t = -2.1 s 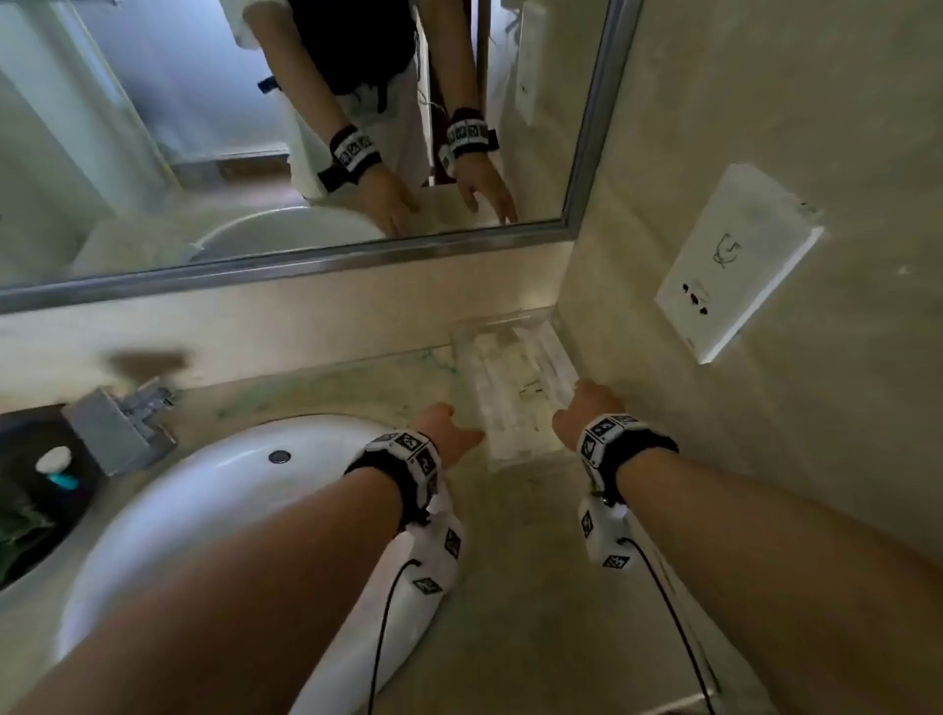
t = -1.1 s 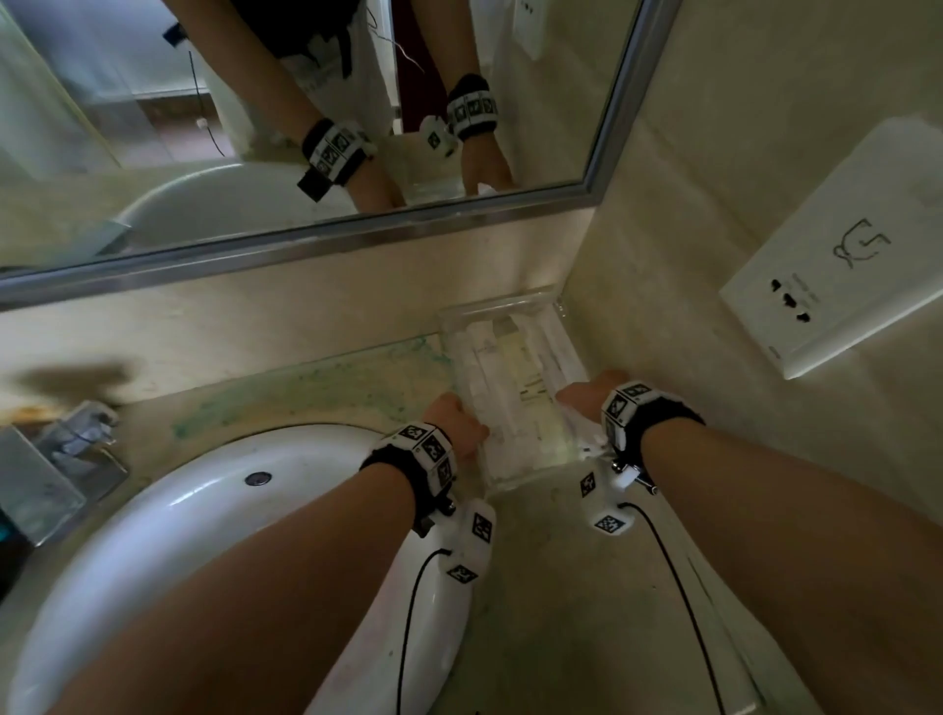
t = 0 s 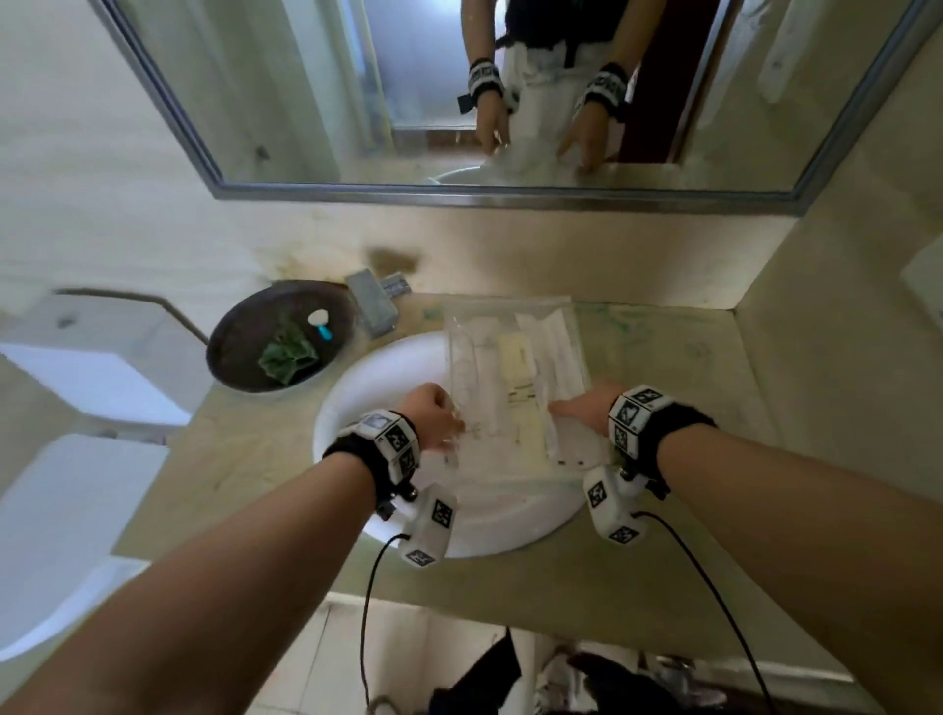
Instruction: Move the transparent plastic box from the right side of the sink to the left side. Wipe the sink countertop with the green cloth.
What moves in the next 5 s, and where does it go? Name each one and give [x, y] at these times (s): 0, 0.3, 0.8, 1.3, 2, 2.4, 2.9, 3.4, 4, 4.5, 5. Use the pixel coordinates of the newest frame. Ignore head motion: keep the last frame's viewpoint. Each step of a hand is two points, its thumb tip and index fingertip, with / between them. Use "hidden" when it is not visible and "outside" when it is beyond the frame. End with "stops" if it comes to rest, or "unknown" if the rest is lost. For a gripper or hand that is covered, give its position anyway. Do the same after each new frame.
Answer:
transparent plastic box: [517, 388] [420, 433] [243, 489] [207, 499] [214, 471] [201, 464] stops
green cloth: [287, 354] [287, 354] [287, 354] [287, 354] [287, 354] [287, 354] [287, 354] [287, 354] [302, 351] [393, 362] [405, 283]
left hand: [462, 427]/[453, 412] [344, 481]/[330, 463] [142, 537]/[132, 522] [105, 547]/[104, 529] [118, 497]/[124, 485] [121, 467]/[114, 467] [201, 381]/[224, 379] [287, 355]/[291, 349] [306, 337]/[299, 342] [372, 348]/[372, 333] [428, 304]/[435, 295]
right hand: [540, 403]/[582, 398] [430, 456]/[483, 444] [230, 520]/[309, 512] [193, 527]/[271, 507] [186, 497]/[247, 496] [219, 487]/[259, 478] [300, 431]/[325, 408] [362, 395]/[374, 377] [419, 377]/[428, 367] [534, 373]/[547, 354] [554, 401]/[535, 347]

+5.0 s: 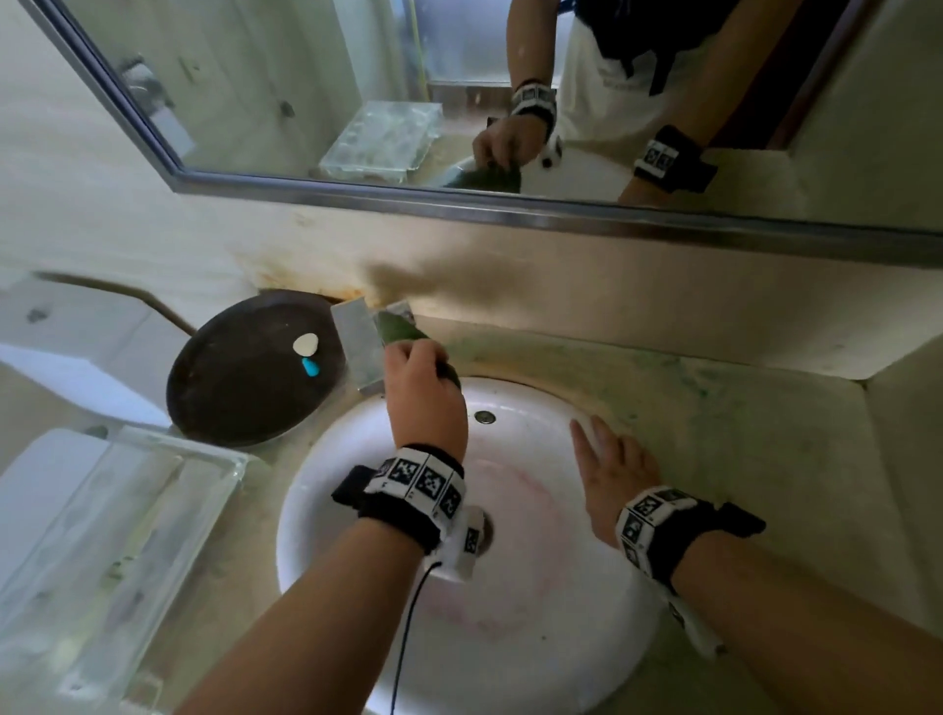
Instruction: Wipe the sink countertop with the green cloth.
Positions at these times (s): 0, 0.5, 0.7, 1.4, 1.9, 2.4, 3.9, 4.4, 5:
green cloth: [404, 336] [433, 352] [443, 350] [501, 342] [442, 348] [442, 348] [453, 348] [522, 352] [574, 366]
left hand: [433, 369]/[444, 356] [466, 383]/[448, 362] [435, 367]/[445, 352] [506, 362]/[502, 345] [428, 369]/[443, 331] [437, 365]/[435, 336] [456, 364]/[450, 353] [536, 371]/[531, 344] [586, 389]/[592, 345]
right hand: [598, 499]/[578, 420] [583, 473]/[564, 408] [578, 455]/[551, 393] [581, 473]/[556, 418] [589, 467]/[557, 401] [603, 503]/[565, 419] [594, 482]/[561, 413] [591, 473]/[565, 416] [584, 473]/[566, 418]

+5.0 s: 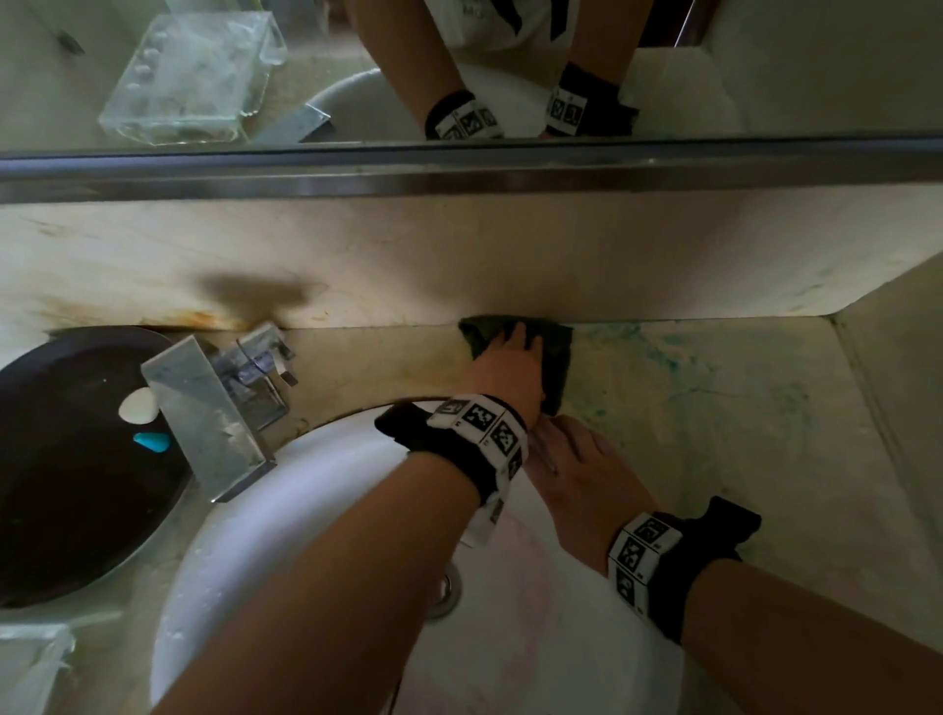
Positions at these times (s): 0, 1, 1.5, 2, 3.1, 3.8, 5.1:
green cloth: [519, 357] [364, 371] [379, 349] [443, 355] [383, 359] [407, 358] [345, 368]
left hand: [539, 387]/[536, 328] [348, 385]/[351, 370] [388, 356]/[380, 359] [445, 363]/[438, 346] [392, 373]/[397, 341] [416, 372]/[420, 342] [366, 384]/[365, 357]

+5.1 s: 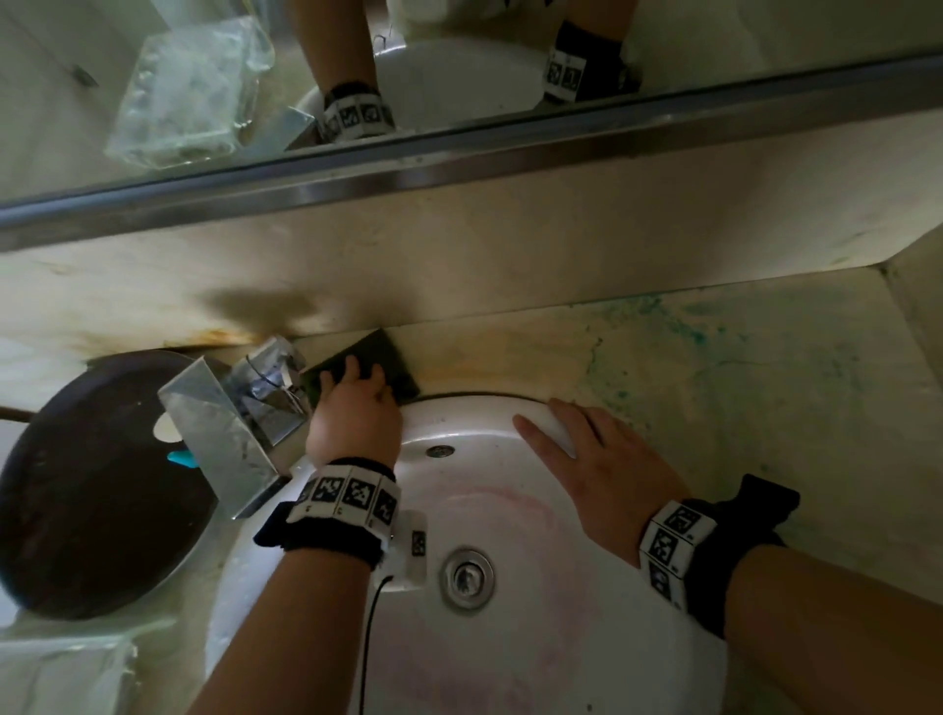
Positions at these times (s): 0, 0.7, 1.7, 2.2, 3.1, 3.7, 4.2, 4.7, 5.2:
green cloth: [358, 372] [418, 363] [547, 341] [460, 356] [513, 341] [624, 331] [504, 344] [574, 368] [567, 367]
left hand: [380, 386]/[377, 358] [437, 378]/[443, 355] [551, 349]/[562, 320] [476, 371]/[478, 347] [530, 355]/[530, 325] [624, 344]/[641, 312] [518, 360]/[529, 325] [549, 386]/[549, 335] [538, 431]/[486, 359]
right hand: [594, 491]/[534, 419] [591, 488]/[534, 422] [582, 494]/[541, 427] [613, 500]/[565, 438] [615, 514]/[575, 446] [611, 508]/[576, 443] [618, 515]/[575, 446] [590, 520]/[585, 447] [541, 419]/[529, 374]

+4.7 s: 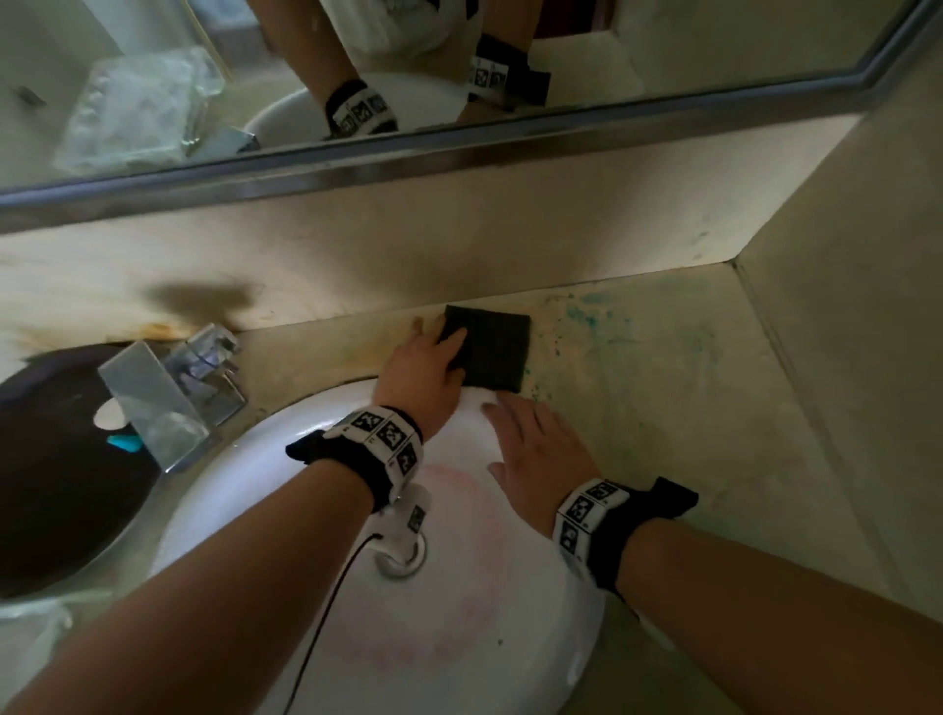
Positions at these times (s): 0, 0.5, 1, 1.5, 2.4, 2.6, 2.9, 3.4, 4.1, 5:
green cloth: [485, 348] [479, 348] [473, 337] [515, 315] [514, 335] [592, 375] [525, 345] [508, 332] [618, 300] [626, 350]
left hand: [462, 364]/[463, 321] [455, 404]/[412, 346] [451, 398]/[425, 332] [505, 357]/[479, 307] [509, 386]/[485, 309] [503, 389]/[478, 316] [509, 387]/[478, 315] [512, 386]/[472, 309] [512, 385]/[477, 317] [511, 382]/[480, 321]
right hand: [499, 478]/[495, 416] [455, 392]/[448, 356] [425, 378]/[436, 345] [498, 337]/[482, 301] [493, 380]/[483, 348] [584, 411]/[551, 376] [504, 370]/[484, 340] [485, 384]/[476, 330] [611, 330]/[601, 283] [634, 399]/[600, 340]

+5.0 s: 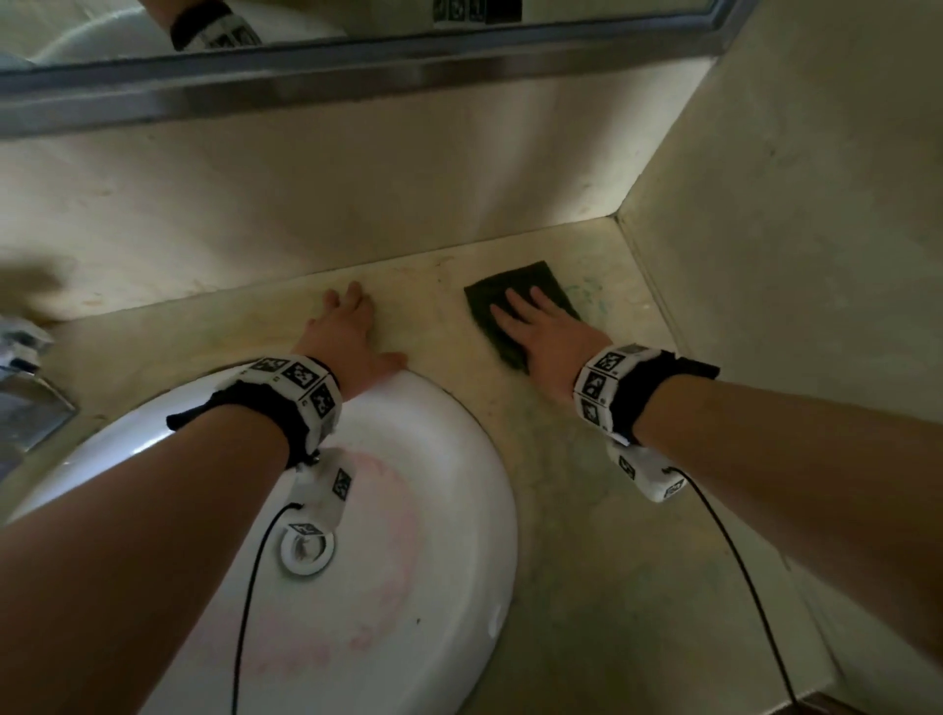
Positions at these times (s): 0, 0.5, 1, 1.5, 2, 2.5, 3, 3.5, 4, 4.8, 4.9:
green cloth: [520, 310] [482, 377] [418, 315] [498, 264] [486, 269] [564, 250] [585, 245] [544, 364] [590, 268] [588, 261] [595, 252]
left hand: [404, 353]/[366, 289] [401, 353]/[364, 288] [396, 351]/[364, 286] [400, 353]/[357, 283] [447, 351]/[396, 277] stops
right hand: [531, 358]/[494, 301] [495, 424]/[456, 383] [415, 382]/[380, 331] [474, 315]/[460, 254] [457, 322]/[446, 260] [533, 279]/[530, 229] [567, 276]/[573, 221] [555, 412]/[531, 351] [604, 308]/[570, 253] [587, 299]/[576, 242] [594, 289]/[588, 233]

